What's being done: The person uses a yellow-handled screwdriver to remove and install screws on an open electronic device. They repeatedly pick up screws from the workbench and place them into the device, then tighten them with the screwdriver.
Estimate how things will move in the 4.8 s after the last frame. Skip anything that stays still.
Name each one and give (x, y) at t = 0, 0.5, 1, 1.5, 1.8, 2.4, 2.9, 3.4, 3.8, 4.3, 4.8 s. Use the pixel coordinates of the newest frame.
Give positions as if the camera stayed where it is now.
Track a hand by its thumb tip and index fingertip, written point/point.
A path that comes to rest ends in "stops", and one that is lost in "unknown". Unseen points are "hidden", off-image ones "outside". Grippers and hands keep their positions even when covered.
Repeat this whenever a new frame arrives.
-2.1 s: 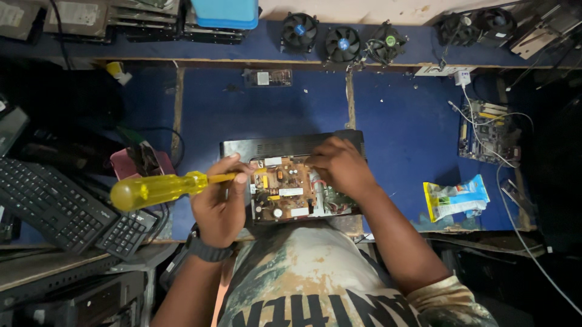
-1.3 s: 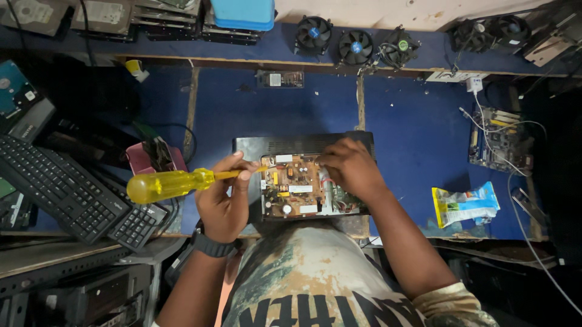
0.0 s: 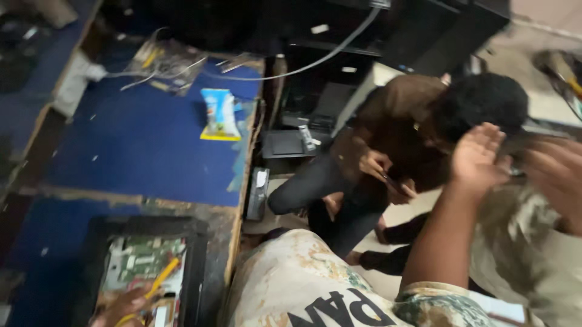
yellow-handled screwdriver: (136, 311) (172, 269) (147, 305) outside outside outside outside outside outside outside outside
bunch of small screws: hidden hidden (434, 158) hidden hidden hidden (200, 160) (187, 189) stops
left hand: (111, 321)/(85, 311) (163, 267)/(140, 257) unknown
right hand: (511, 155)/(503, 132) (481, 157)/(478, 138) (459, 144)/(452, 123) (271, 154)/(272, 157) (220, 178)/(215, 178) (209, 175)/(203, 176) (197, 167)/(191, 161) (200, 188)/(194, 184) outside/(169, 319) (158, 252)/(148, 246) (163, 279)/(157, 275)

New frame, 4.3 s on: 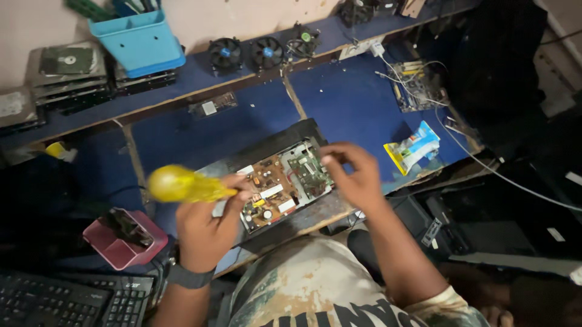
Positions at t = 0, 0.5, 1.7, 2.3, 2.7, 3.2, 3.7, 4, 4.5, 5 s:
yellow-handled screwdriver: (209, 190) (158, 241) (177, 225) (245, 239) (130, 201) (205, 131) (213, 130) (214, 128) (224, 135) (226, 141)
left hand: (244, 192)/(241, 179) (204, 221)/(196, 206) (224, 201)/(211, 186) (261, 194)/(260, 188) (182, 188)/(174, 177) (219, 159)/(214, 152) (223, 156)/(217, 151) (225, 155)/(219, 148) (226, 169)/(222, 154) (226, 172)/(220, 160)
right hand: (325, 160)/(324, 151) (320, 176)/(316, 171) (364, 190)/(359, 169) (291, 173)/(282, 158) (265, 154)/(247, 132) (197, 152)/(187, 123) (206, 148)/(198, 122) (208, 146)/(200, 121) (215, 155)/(216, 124) (214, 159)/(223, 133)

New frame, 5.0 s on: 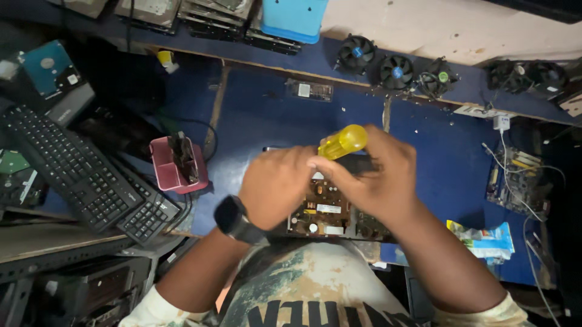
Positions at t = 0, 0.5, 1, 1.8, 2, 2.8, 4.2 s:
yellow-handled screwdriver: (329, 149) (332, 146) (320, 150) (330, 145) (332, 148) (322, 139) (325, 138)
left hand: (308, 172)/(309, 159) (308, 170)/(309, 157) (316, 165)/(306, 151) (325, 165)/(309, 162) (324, 163)/(311, 162) (320, 162)/(305, 155) (319, 155)/(312, 137)
right hand: (314, 162)/(337, 143) (317, 157)/(331, 138) (320, 165)/(309, 139) (239, 241)/(253, 216) (248, 239)/(256, 217) (307, 144)/(333, 114) (324, 135)/(322, 91)

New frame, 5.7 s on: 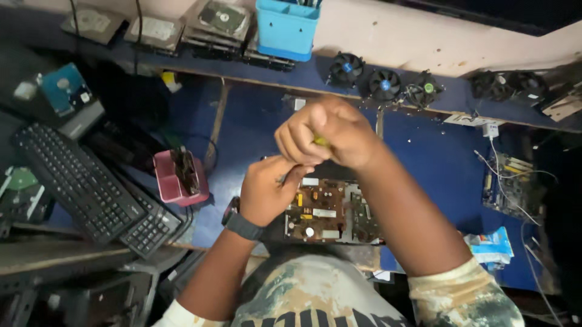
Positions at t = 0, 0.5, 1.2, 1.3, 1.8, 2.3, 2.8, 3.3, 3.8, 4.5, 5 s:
yellow-handled screwdriver: (318, 142) (322, 142) (299, 139) (311, 135) (316, 153) (316, 139) (322, 160) (315, 135) (325, 148) (327, 152) (304, 140)
left hand: (305, 170)/(308, 161) (302, 164)/(300, 154) (298, 159)/(301, 148) (301, 158)/(301, 146) (303, 176)/(304, 165) (303, 161)/(301, 152) (304, 179)/(305, 173) (300, 161)/(295, 157) (300, 172)/(303, 162) (301, 174)/(303, 161) (307, 166)/(295, 156)
right hand: (321, 109)/(326, 152) (298, 120)/(307, 138) (303, 102)/(295, 112) (312, 113)/(305, 117) (337, 140)/(344, 178) (311, 124)/(301, 129) (339, 166)/(354, 186) (306, 121)/(303, 125) (373, 146)/(365, 150) (318, 156)/(332, 157) (292, 140)/(336, 121)

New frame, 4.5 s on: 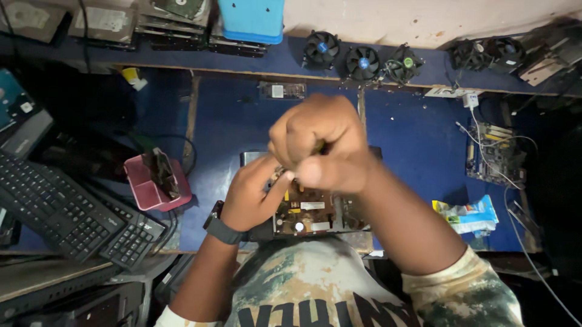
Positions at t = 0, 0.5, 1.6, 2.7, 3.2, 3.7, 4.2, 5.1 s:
yellow-handled screwdriver: (311, 153) (286, 139) (306, 153) (290, 145) (287, 155) (154, 205) (150, 209) (208, 213)
small metal screw: hidden hidden hidden hidden hidden (302, 169) (327, 200) (398, 241)
left hand: (287, 175)/(288, 162) (292, 165)/(279, 157) (289, 174)/(287, 162) (279, 174)/(281, 163) (281, 171)/(276, 162) (255, 183)/(249, 176) (272, 207)/(261, 196) (280, 221)/(271, 212)
right hand: (300, 167)/(315, 162) (271, 148)/(316, 122) (278, 180)/(311, 163) (277, 172)/(290, 168) (277, 188)/(264, 159) (316, 170)/(306, 152) (334, 206)/(325, 199) (404, 250)/(403, 240)

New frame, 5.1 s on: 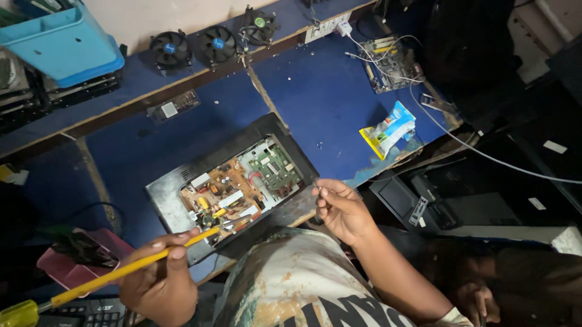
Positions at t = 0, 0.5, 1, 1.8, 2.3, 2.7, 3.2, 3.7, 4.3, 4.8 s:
yellow-handled screwdriver: (77, 292) (96, 264) (125, 254) (126, 248) (129, 235) (124, 246) (123, 254) (120, 254) (122, 258) (108, 255)
small metal screw: (317, 187) (338, 167) hidden hidden hidden hidden hidden hidden hidden hidden
left hand: (178, 245)/(160, 244) (175, 228)/(162, 229) (162, 237)/(156, 231) (146, 240)/(139, 227) (172, 212)/(164, 217) (167, 223)/(160, 227) (157, 233)/(148, 238) (158, 234)/(151, 238) (155, 236)/(150, 240) (158, 221)/(152, 227)
right hand: (326, 192)/(321, 184) (340, 171)/(337, 165) (322, 158)/(324, 137) (324, 146)/(323, 137) (319, 141)/(321, 136) (322, 141)/(325, 133) (327, 147)/(333, 137) (324, 140)/(326, 136) (328, 133)/(328, 128) (330, 148)/(324, 144)

